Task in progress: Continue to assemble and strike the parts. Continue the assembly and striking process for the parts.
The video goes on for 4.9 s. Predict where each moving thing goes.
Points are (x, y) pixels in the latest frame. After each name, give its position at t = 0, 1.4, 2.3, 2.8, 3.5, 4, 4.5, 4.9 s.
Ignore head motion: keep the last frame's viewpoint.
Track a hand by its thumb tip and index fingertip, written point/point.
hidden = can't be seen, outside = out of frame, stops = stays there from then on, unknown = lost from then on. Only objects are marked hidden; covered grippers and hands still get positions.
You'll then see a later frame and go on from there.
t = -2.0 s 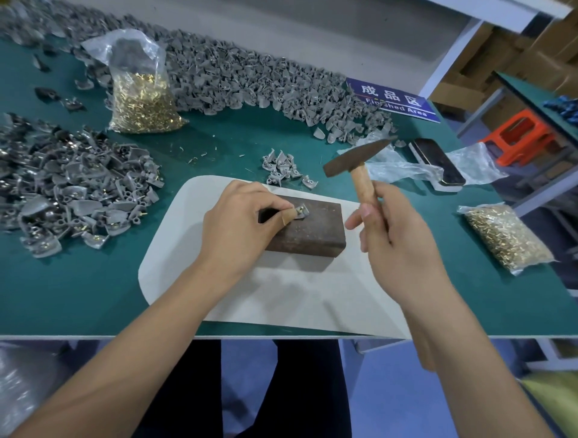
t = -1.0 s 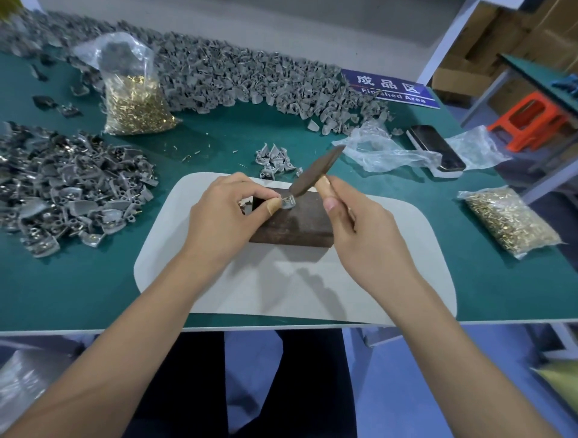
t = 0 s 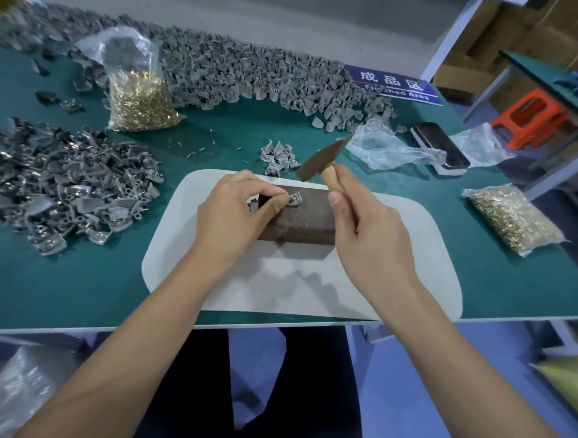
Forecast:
wooden-handled hammer: (331, 179) (327, 183) (368, 202) (369, 184) stops
small gray part: (294, 199) (294, 199) (294, 201) (227, 189) hidden hidden hidden hidden
tiny brass pin: hidden hidden hidden hidden hidden hidden (237, 170) (286, 129)
left hand: (287, 192)/(286, 197) (285, 191)/(286, 194) (284, 194)/(283, 196) (207, 185)/(213, 189) (116, 175)/(115, 169) (217, 183)/(227, 168) (234, 168)/(239, 170) (283, 125)/(286, 144)
right hand: (336, 194)/(327, 168) (337, 194)/(326, 172) (382, 227)/(370, 195) (245, 182)/(235, 183) (184, 160)/(177, 166) (270, 147)/(257, 159) (294, 140)/(280, 141) (290, 132)/(287, 123)

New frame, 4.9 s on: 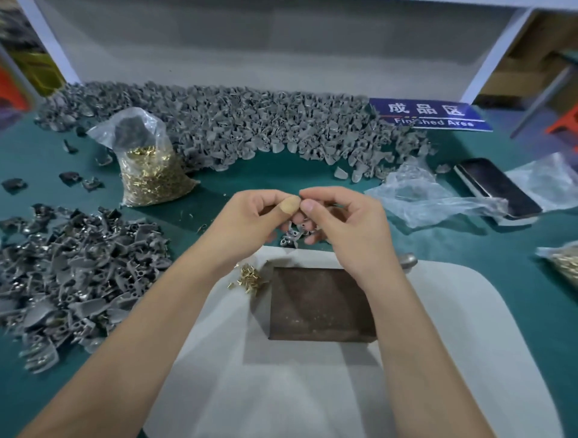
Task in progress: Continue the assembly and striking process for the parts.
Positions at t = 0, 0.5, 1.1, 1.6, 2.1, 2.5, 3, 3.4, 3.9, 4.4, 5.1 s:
wooden-handled hammer: (407, 264) (407, 264) (407, 264) (407, 264) (407, 264) (407, 264) (407, 264) (400, 269) (391, 276) (441, 255) (379, 271)
small gray part: hidden hidden (303, 213) (305, 213) (305, 211) (307, 209) (306, 212) (306, 208) (325, 276) (317, 292) (316, 295)
tiny brass pin: (300, 202) (306, 206) (313, 209) hidden hidden hidden hidden hidden hidden hidden hidden
left hand: (296, 198)/(302, 220) (280, 219)/(282, 202) (295, 215)/(298, 207) (298, 216)/(304, 209) (299, 213)/(303, 206) (300, 210)/(303, 203) (298, 213)/(302, 207) (299, 208)/(303, 201) (316, 272)/(320, 272) (303, 291)/(305, 290) (307, 293)/(307, 292)
right hand: (305, 205)/(301, 196) (367, 185)/(351, 206) (317, 212)/(311, 199) (316, 214)/(311, 211) (312, 211)/(308, 208) (316, 210)/(312, 206) (315, 212)/(309, 214) (316, 210)/(310, 213) (404, 255)/(392, 254) (451, 276)/(436, 287) (392, 291)/(385, 330)

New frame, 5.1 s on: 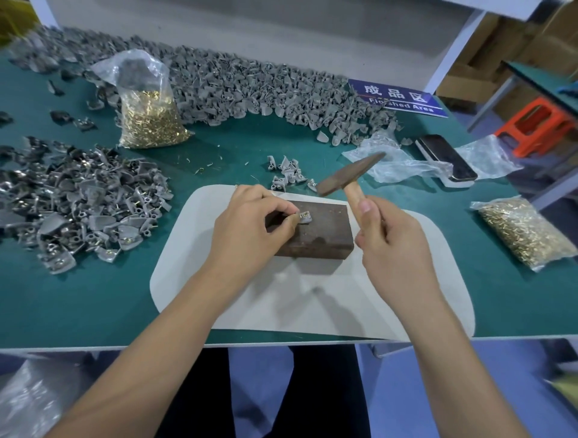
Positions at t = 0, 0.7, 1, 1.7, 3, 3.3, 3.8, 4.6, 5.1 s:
wooden-handled hammer: (355, 195) (339, 209) (337, 213) (356, 198) (343, 210) (345, 210) (357, 211) (364, 220) (374, 236)
small gray part: (304, 218) (303, 217) (302, 216) (306, 219) (305, 220) (304, 220) (300, 220) (289, 217) (109, 188)
left hand: (297, 216)/(298, 215) (296, 214)/(295, 213) (296, 214)/(296, 213) (300, 216)/(298, 214) (299, 216)/(296, 216) (298, 216)/(295, 216) (289, 211)/(294, 215) (277, 210)/(279, 212) (84, 179)/(86, 180)
right hand: (365, 205)/(358, 234) (352, 216)/(351, 247) (348, 220)/(348, 250) (370, 205)/(363, 235) (361, 216)/(353, 242) (358, 218)/(355, 249) (370, 217)/(361, 243) (371, 220)/(367, 206) (131, 195)/(124, 189)

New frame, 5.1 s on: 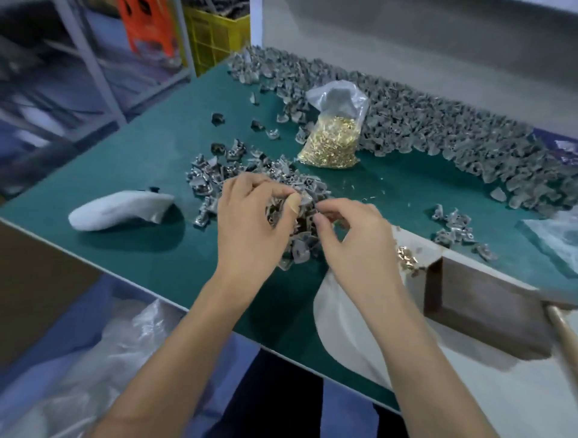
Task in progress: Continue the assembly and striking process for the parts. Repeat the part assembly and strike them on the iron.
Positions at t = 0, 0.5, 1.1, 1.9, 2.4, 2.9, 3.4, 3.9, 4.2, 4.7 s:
small gray part: (305, 206) (298, 186) hidden hidden hidden hidden hidden hidden hidden hidden
small gray part: (438, 212) (438, 212) (438, 212) (438, 212) (434, 215) (430, 218) (457, 193) (475, 211) (473, 212) (469, 216)
left hand: (293, 194)/(289, 194) (285, 181)/(284, 177) (386, 233)/(398, 227) (407, 220)/(406, 226) (465, 203)/(465, 216) (429, 216)/(436, 210) (451, 189)/(462, 182) (470, 207)/(483, 200) (468, 208)/(477, 204) (464, 213)/(471, 210)
right hand: (320, 216)/(314, 209) (318, 194)/(303, 182) (460, 240)/(449, 237) (487, 236)/(474, 235) (472, 214)/(472, 209) (489, 213)/(484, 213) (500, 202)/(495, 209) (485, 210)/(483, 211) (483, 213)/(479, 215) (480, 215)/(475, 216)

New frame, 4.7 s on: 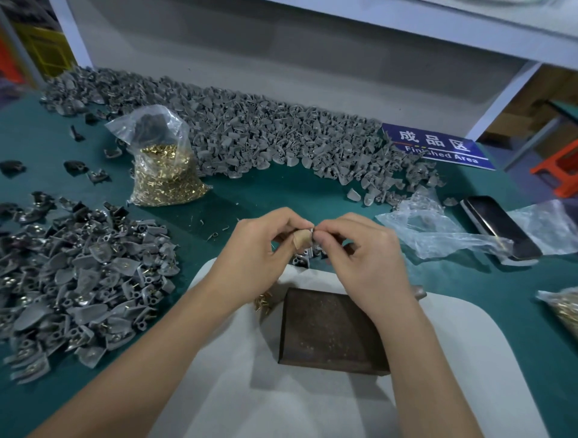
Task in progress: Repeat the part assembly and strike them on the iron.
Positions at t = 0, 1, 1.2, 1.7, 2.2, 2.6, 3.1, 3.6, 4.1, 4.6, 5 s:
wooden-handled hammer: (419, 294) (419, 294) (419, 294) (451, 310) (396, 323) (398, 322) (386, 322) (383, 318) (394, 308) (424, 291) (404, 308)
small gray part: (312, 237) (314, 227) (320, 241) (343, 307) (342, 309) (342, 309) (340, 309) (340, 309) (340, 306) (339, 306) (331, 287)
left hand: (304, 235)/(309, 230) (304, 220)/(306, 217) (313, 235)/(313, 234) (338, 304)/(337, 300) (335, 305)/(335, 304) (334, 305)/(332, 303) (334, 305)/(332, 303) (332, 305)/(331, 303) (332, 303)/(330, 304) (332, 301)/(328, 302) (321, 287)/(319, 287)
right hand: (320, 233)/(316, 236) (348, 225)/(341, 217) (397, 254)/(387, 255) (454, 322)/(451, 330) (412, 324)/(392, 335) (422, 330)/(400, 336) (404, 330)/(386, 337) (408, 327)/(384, 326) (413, 328)/(388, 318) (435, 320)/(427, 287) (416, 312)/(406, 303)

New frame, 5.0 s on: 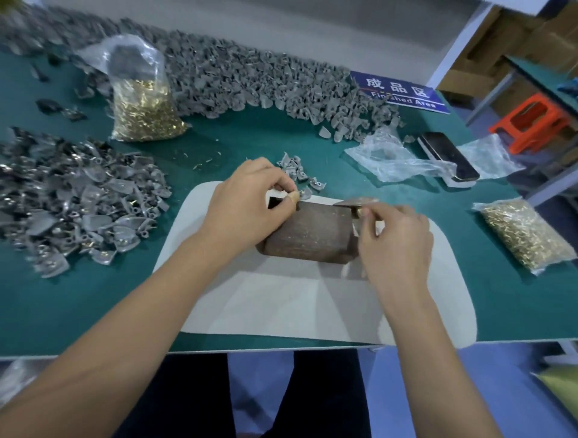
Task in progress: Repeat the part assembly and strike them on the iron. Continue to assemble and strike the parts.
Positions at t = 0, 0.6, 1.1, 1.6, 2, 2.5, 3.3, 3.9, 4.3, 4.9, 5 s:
wooden-handled hammer: (363, 211) (373, 197) stops
small gray part: (303, 193) (95, 175) hidden hidden hidden hidden hidden hidden hidden hidden hidden
small gray part: hidden hidden hidden hidden hidden hidden hidden hidden (299, 174) (300, 148) (301, 151)
left hand: (295, 193)/(293, 193) (78, 173)/(77, 173) (100, 146)/(99, 183) (226, 209)/(224, 205) (245, 181)/(244, 187) (302, 140)/(302, 155) (295, 180)/(290, 157) (290, 186)/(295, 175) (287, 173)/(294, 168) (292, 157)/(296, 145) (294, 157)/(299, 147)
right hand: (372, 210)/(365, 207) (119, 179)/(109, 174) (212, 149)/(202, 154) (272, 163)/(270, 190) (309, 142)/(301, 174) (308, 146)/(310, 142) (331, 162)/(327, 169) (322, 161)/(313, 166) (329, 157)/(321, 159) (314, 152)/(311, 141) (311, 153)/(309, 143)

